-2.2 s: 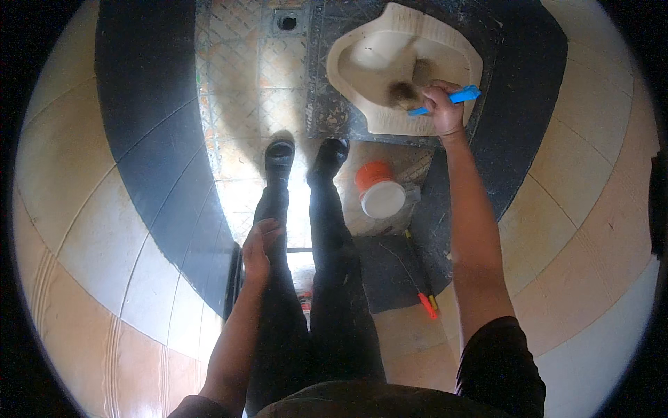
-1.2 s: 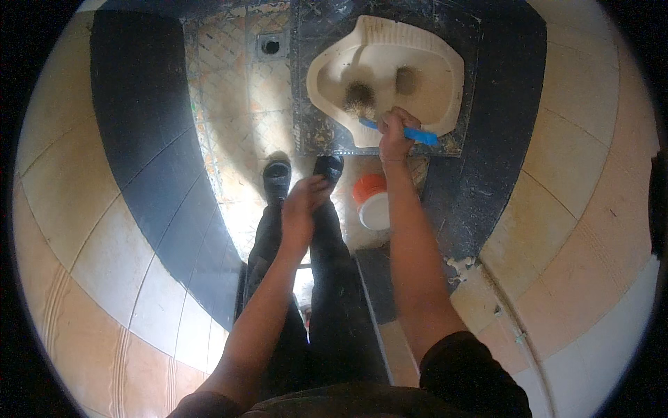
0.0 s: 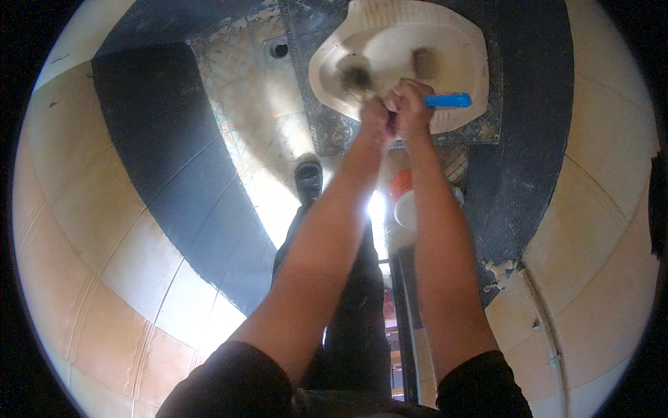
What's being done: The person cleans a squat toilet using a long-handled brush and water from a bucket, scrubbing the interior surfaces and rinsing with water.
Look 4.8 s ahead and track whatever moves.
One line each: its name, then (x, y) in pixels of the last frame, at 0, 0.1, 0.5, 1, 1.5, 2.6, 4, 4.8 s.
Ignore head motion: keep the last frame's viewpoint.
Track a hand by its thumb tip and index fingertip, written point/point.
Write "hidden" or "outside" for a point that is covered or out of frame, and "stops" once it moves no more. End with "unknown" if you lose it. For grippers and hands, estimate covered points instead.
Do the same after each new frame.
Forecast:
blue-handled toilet brush: (402, 101) (386, 97) (386, 85) (404, 89) (411, 85) (397, 79) (405, 84) (402, 81)
left hand: (382, 96)/(392, 97) (377, 87)/(386, 89) (378, 76)/(395, 79) (387, 85)/(394, 84) (394, 99)/(398, 100) (404, 74)/(400, 80) (419, 82)/(410, 87) (418, 75)/(409, 84)
right hand: (394, 92)/(397, 92) (380, 82)/(382, 87) (373, 74)/(377, 78) (408, 61)/(411, 74) (413, 49)/(420, 63) (465, 31)/(457, 50) (430, 17)/(415, 21) (419, 16)/(409, 17)

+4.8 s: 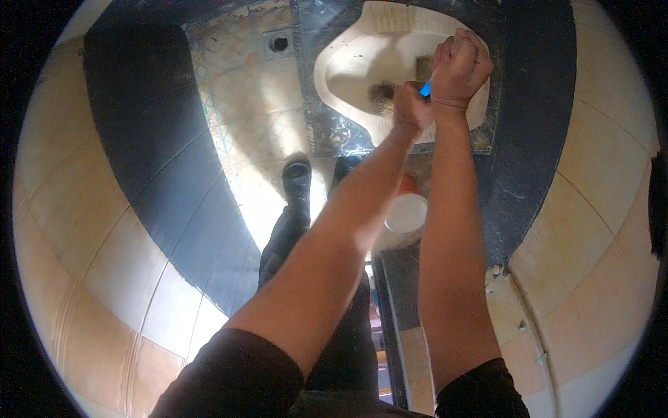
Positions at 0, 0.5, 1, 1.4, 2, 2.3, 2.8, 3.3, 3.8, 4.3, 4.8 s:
blue-handled toilet brush: (423, 92) (463, 114) (450, 108) (403, 104) (355, 101) (393, 76) (407, 76) (434, 83) (406, 115) (388, 129) (380, 242)
left hand: (435, 87)/(424, 94) (483, 114)/(471, 107) (468, 114)/(456, 111) (418, 109)/(415, 107) (369, 114)/(370, 107) (349, 120)/(361, 89) (233, 224)/(233, 212) (233, 240)/(235, 233) (236, 254)/(239, 246) (204, 251)/(206, 244) (243, 260)/(240, 248)
right hand: (457, 34)/(445, 33) (492, 61)/(482, 69) (476, 50)/(469, 59) (463, 79)/(466, 91) (366, 138)/(369, 138) (389, 108)/(393, 106) (398, 111)/(398, 102) (443, 96)/(439, 93) (415, 144)/(408, 147) (380, 190)/(380, 172) (377, 286)/(376, 280)

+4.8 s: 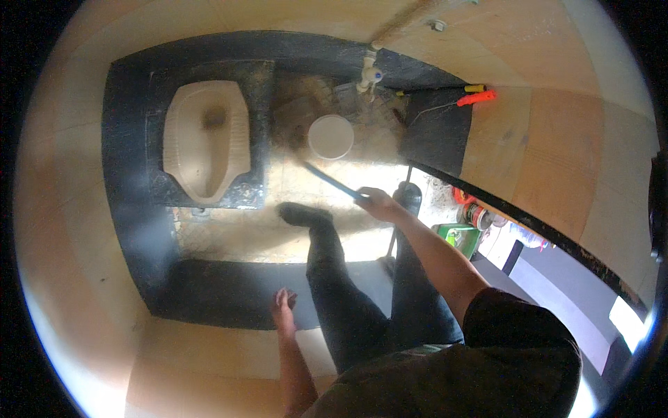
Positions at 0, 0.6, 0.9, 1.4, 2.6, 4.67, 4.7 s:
blue-handled toilet brush: (331, 181) (411, 112) (393, 104) stops
red-handled paint roller: (457, 102) (457, 102) (457, 102) (457, 102) (457, 102) (452, 159) (451, 167)
left hand: (285, 292)/(285, 289) (357, 254)/(352, 250) (347, 253)/(342, 248) (317, 271)/(314, 266) (426, 353)/(417, 349) (444, 277)/(441, 273) (444, 278)/(441, 273)
right hand: (356, 201)/(358, 197) (426, 108)/(426, 106) (392, 113)/(400, 100) (378, 88)/(379, 73) (453, 205)/(447, 181) (458, 160)/(461, 154) (459, 168)/(463, 163)

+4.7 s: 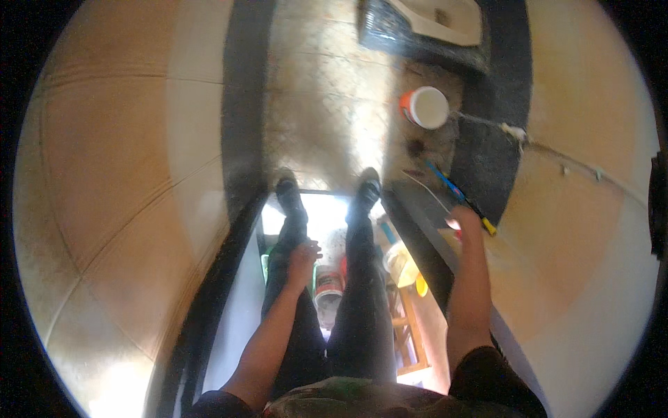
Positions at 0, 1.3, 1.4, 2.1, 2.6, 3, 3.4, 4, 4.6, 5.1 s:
red-handled paint roller: (450, 213) (352, 76) (352, 78) (344, 144) (350, 95) (324, 233) (324, 97) (348, 163) (352, 32) (338, 174)
left hand: (314, 250)/(317, 245) (302, 224)/(306, 223) (301, 227)/(306, 226) (304, 228)/(310, 229) (306, 226)/(310, 225) (288, 222)/(292, 221) (280, 221)/(284, 220) (286, 214)/(291, 215) (290, 210)/(294, 211) (291, 210)/(294, 211)
right hand: (451, 221)/(454, 225) (344, 87)/(355, 84) (343, 94)/(357, 92) (335, 158)/(348, 145) (343, 116)/(359, 99) (319, 250)/(332, 232) (313, 118)/(327, 100) (343, 179)/(354, 163) (348, 46)/(352, 45) (332, 188)/(345, 170)

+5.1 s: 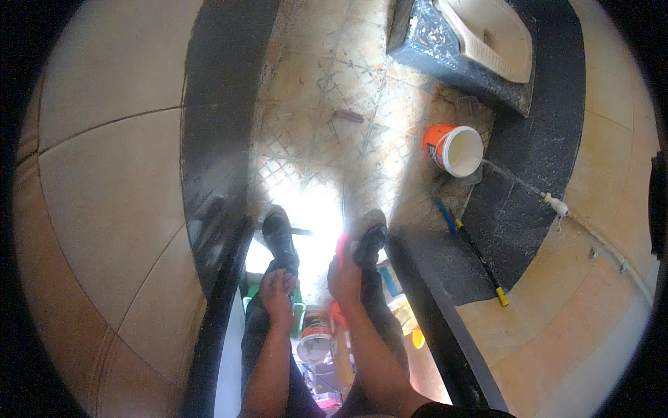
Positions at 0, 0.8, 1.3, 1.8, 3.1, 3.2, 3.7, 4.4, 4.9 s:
red-handled paint roller: (343, 235) (378, 161) (363, 92) (369, 162) (345, 260) (339, 235) (392, 56) (381, 92) (373, 169)
left hand: (279, 274)/(283, 273) (278, 274)/(283, 274) (289, 278)/(294, 277) (284, 281)/(290, 282) (302, 289)/(305, 296) (300, 292)/(303, 300) (306, 290)/(310, 297) (311, 285)/(314, 294) (310, 284)/(312, 291)
right hand: (335, 255)/(353, 232) (372, 193)/(384, 169) (357, 115)/(367, 101) (364, 191)/(379, 169) (341, 281)/(354, 260) (334, 257)/(347, 235) (389, 70)/(388, 76) (374, 113)/(387, 93) (366, 200)/(382, 176)

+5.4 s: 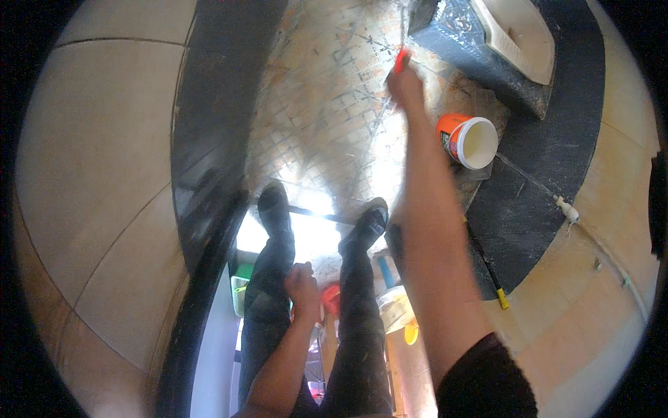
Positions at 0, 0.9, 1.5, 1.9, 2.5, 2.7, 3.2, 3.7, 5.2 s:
red-handled paint roller: (403, 50) (373, 150) (396, 124) (320, 234) (416, 35) (370, 170) outside (351, 206) outside
left hand: (307, 266)/(308, 274) (308, 264)/(308, 272) (305, 260)/(307, 269) (287, 278)/(285, 277) (291, 264)/(289, 260) (287, 258)/(285, 251) (292, 258)/(293, 260) (287, 249)/(290, 259) (266, 261)/(275, 268)
right hand: (391, 75)/(403, 63) (364, 184)/(380, 153) (386, 159)/(407, 124) (307, 272)/(328, 240) (406, 59)/(416, 43) (359, 213)/(380, 176) (415, 13)/(414, 18) (338, 240)/(361, 205) (321, 21)/(326, 20)

